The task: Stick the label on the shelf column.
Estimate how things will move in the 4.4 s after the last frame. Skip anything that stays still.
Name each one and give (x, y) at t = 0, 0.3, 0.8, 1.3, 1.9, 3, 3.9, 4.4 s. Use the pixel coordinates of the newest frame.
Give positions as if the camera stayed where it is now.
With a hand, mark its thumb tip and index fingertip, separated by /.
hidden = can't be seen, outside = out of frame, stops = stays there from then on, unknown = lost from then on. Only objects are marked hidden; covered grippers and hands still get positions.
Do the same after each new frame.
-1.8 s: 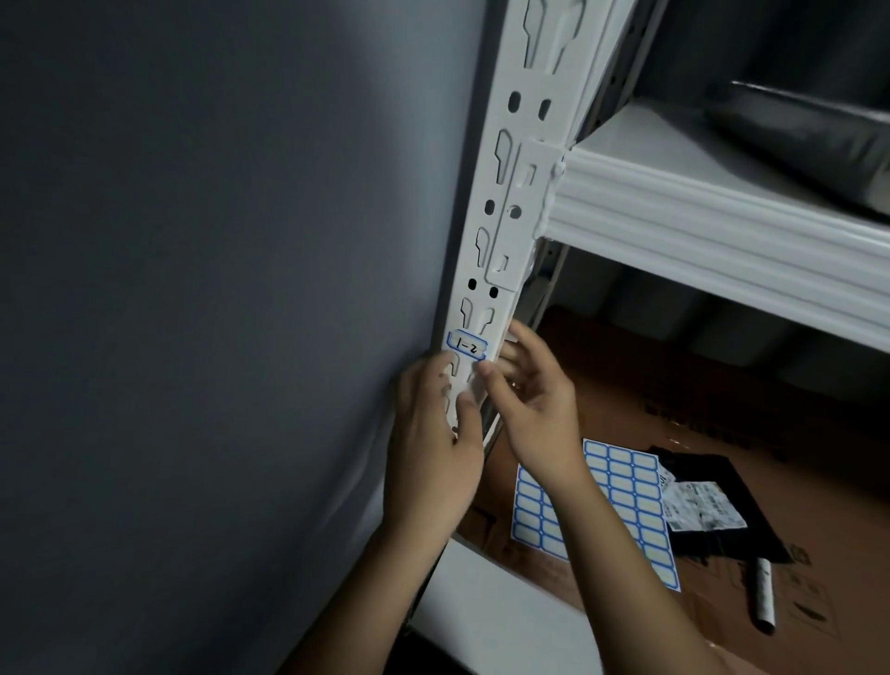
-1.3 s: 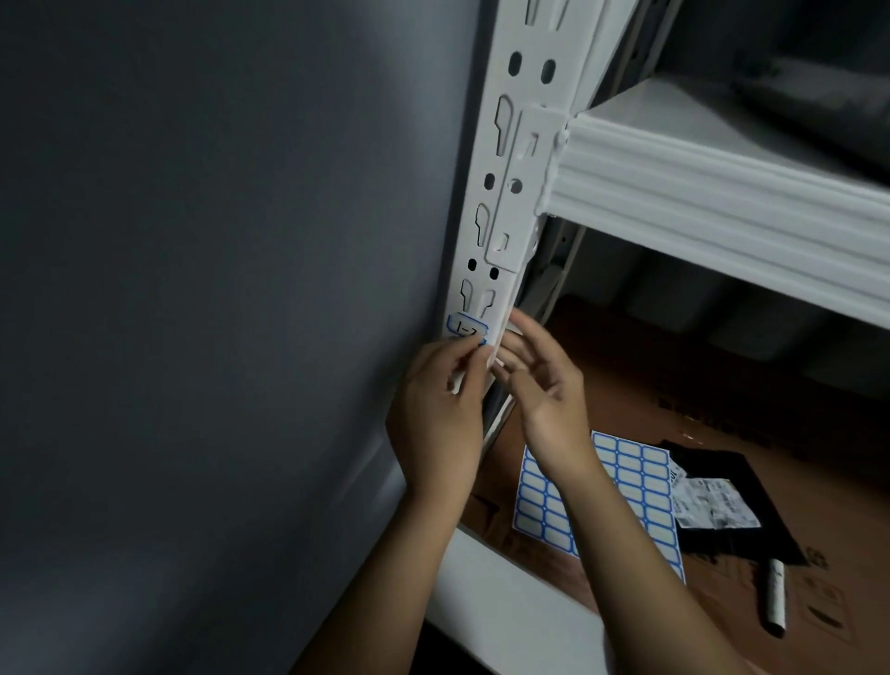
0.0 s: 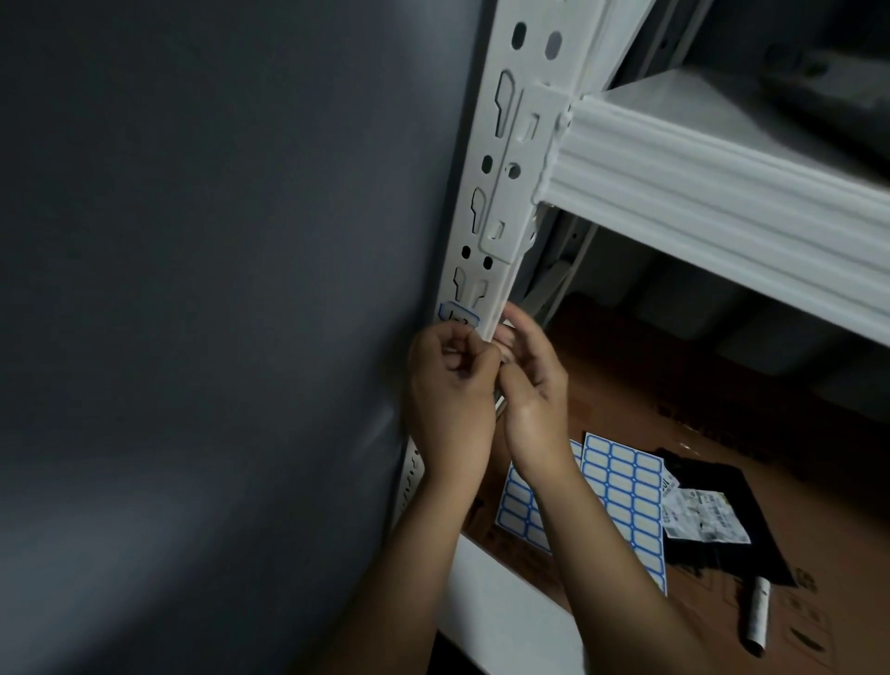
left hand: (488, 343)/(482, 337) (483, 345)/(478, 340) (475, 352)/(469, 343) (469, 353)/(460, 342) (481, 338)/(471, 340) outside (443, 273)/(460, 286) (471, 327)/(463, 299)
right hand: (493, 360)/(494, 302) (492, 361)/(495, 304) (490, 362)/(493, 301) (491, 365)/(493, 302) (492, 346)/(504, 299) outside (519, 323)/(519, 318) (505, 323)/(505, 298)

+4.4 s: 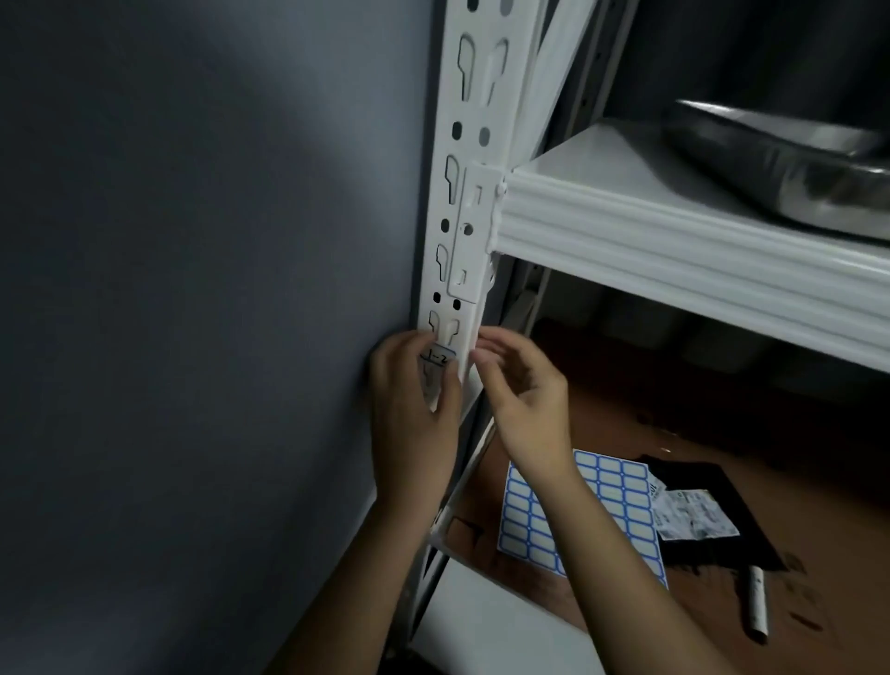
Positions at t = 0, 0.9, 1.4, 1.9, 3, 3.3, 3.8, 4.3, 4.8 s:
left hand: (449, 362)/(439, 337) (453, 360)/(457, 358) (456, 359)/(461, 354) (459, 361)/(457, 362) (452, 361)/(456, 361) (455, 364)/(458, 363) (451, 362)/(456, 360) (456, 364)/(458, 364) (448, 358)/(456, 355)
right hand: (479, 355)/(476, 333) (478, 349)/(475, 346) (478, 351)/(475, 346) (478, 351)/(475, 346) (477, 355)/(474, 350) stops

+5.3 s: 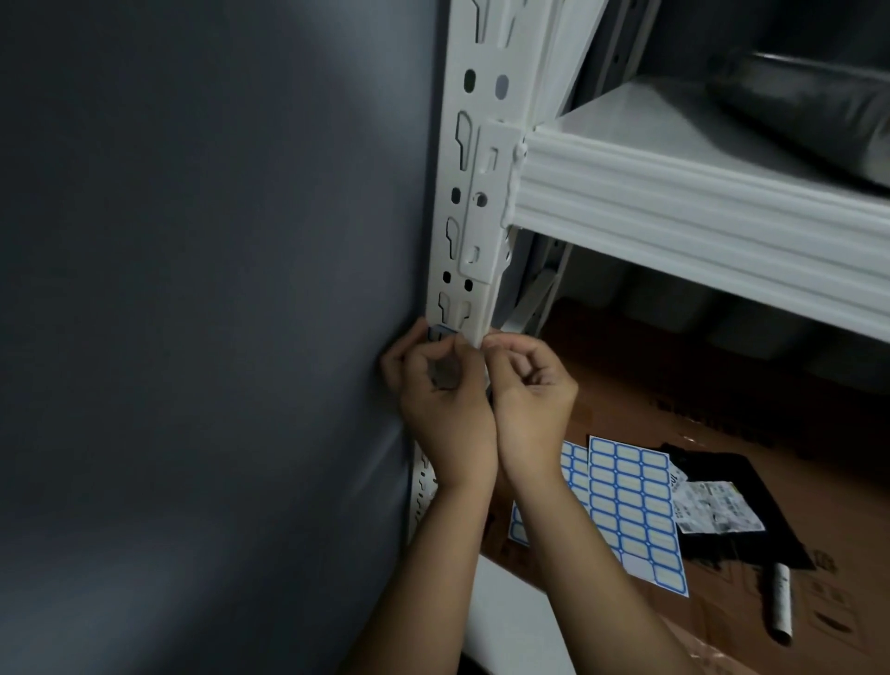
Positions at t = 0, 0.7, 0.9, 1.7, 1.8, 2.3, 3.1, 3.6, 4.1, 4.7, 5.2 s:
left hand: (465, 350)/(467, 347) (461, 344)/(468, 340) (463, 343)/(469, 342) (458, 352)/(461, 338) (459, 350)/(462, 337) (465, 342)/(469, 343) (461, 345)/(458, 343) (460, 345)/(461, 341) (454, 345)/(456, 342) (447, 349)/(450, 345) (443, 350)/(448, 348)

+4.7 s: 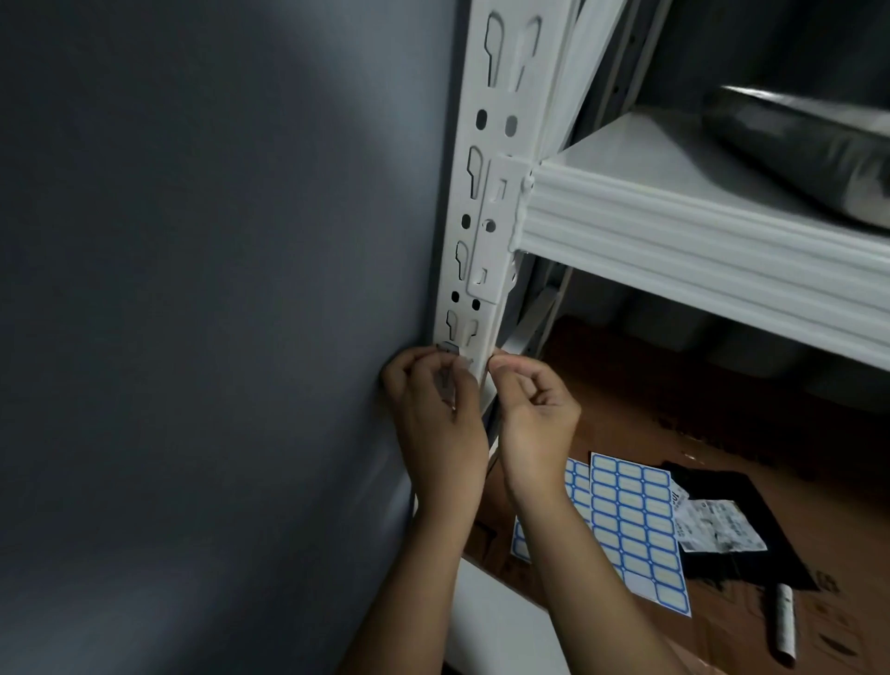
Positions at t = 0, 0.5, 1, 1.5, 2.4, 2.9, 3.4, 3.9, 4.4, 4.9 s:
torn white label scrap: hidden hidden (455, 374) (453, 375) (480, 286) (638, 123) outside hidden hidden hidden
left hand: (454, 365)/(456, 360) (450, 366)/(455, 364) (441, 364)/(446, 365) (437, 371)/(445, 369) (459, 304)/(472, 302) (607, 149)/(619, 149) outside outside outside (432, 333)/(454, 309)
right hand: (499, 368)/(492, 361) (497, 368)/(492, 360) (499, 370)/(493, 363) (497, 369)/(492, 363) (515, 277)/(502, 235) (659, 132)/(653, 80) outside outside outside (504, 370)/(501, 366)

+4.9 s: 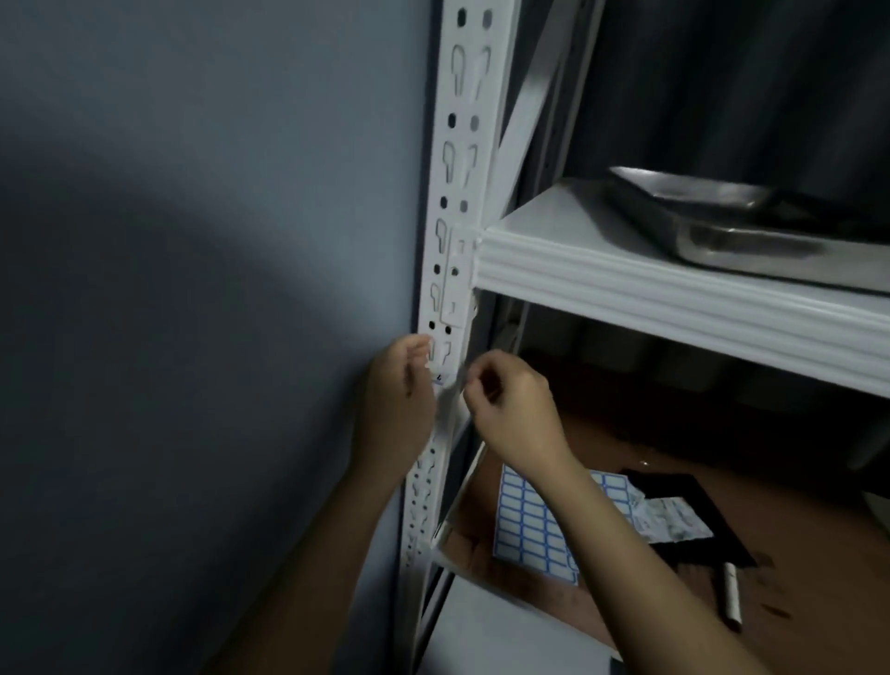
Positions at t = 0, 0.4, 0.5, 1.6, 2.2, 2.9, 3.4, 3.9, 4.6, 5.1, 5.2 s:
left hand: (415, 353)/(430, 335) (420, 393)/(421, 366) (419, 384)/(422, 361) (423, 375)/(439, 358) (422, 375)/(447, 363) (423, 386)/(438, 356) (419, 375)/(429, 357) (421, 369)/(437, 359) (418, 375)/(435, 357) stops
right hand: (472, 379)/(469, 377) (447, 378)/(449, 359) (446, 376)/(449, 356) (446, 375)/(439, 362) (446, 375)/(440, 364) (442, 375)/(436, 361) (445, 379)/(438, 365) (446, 377)/(441, 368) (442, 377)/(433, 388) (442, 394)/(430, 384) (438, 386)/(428, 384)

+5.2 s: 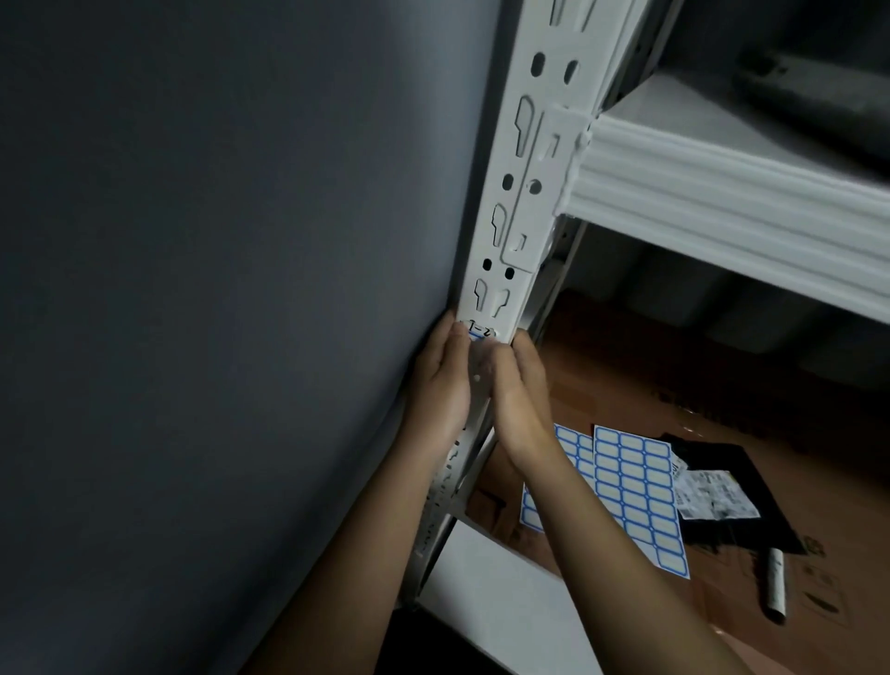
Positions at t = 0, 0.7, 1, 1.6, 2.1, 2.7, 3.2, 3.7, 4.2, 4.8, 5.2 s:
left hand: (459, 324)/(473, 301) (458, 329)/(469, 303) (470, 347)/(467, 312) (485, 334)/(488, 328) (496, 334)/(500, 329) (495, 333)/(500, 331) (504, 338)/(499, 335) (491, 343)/(492, 340) (465, 354)/(453, 307) stops
right hand: (486, 342)/(471, 337) (478, 359)/(476, 324) (501, 332)/(511, 292) (508, 327)/(511, 296) (509, 329)/(507, 297) (509, 328)/(507, 296) (511, 339)/(513, 295) (510, 343)/(522, 289) (507, 334)/(510, 325) (504, 332)/(510, 329) (509, 344)/(508, 343)

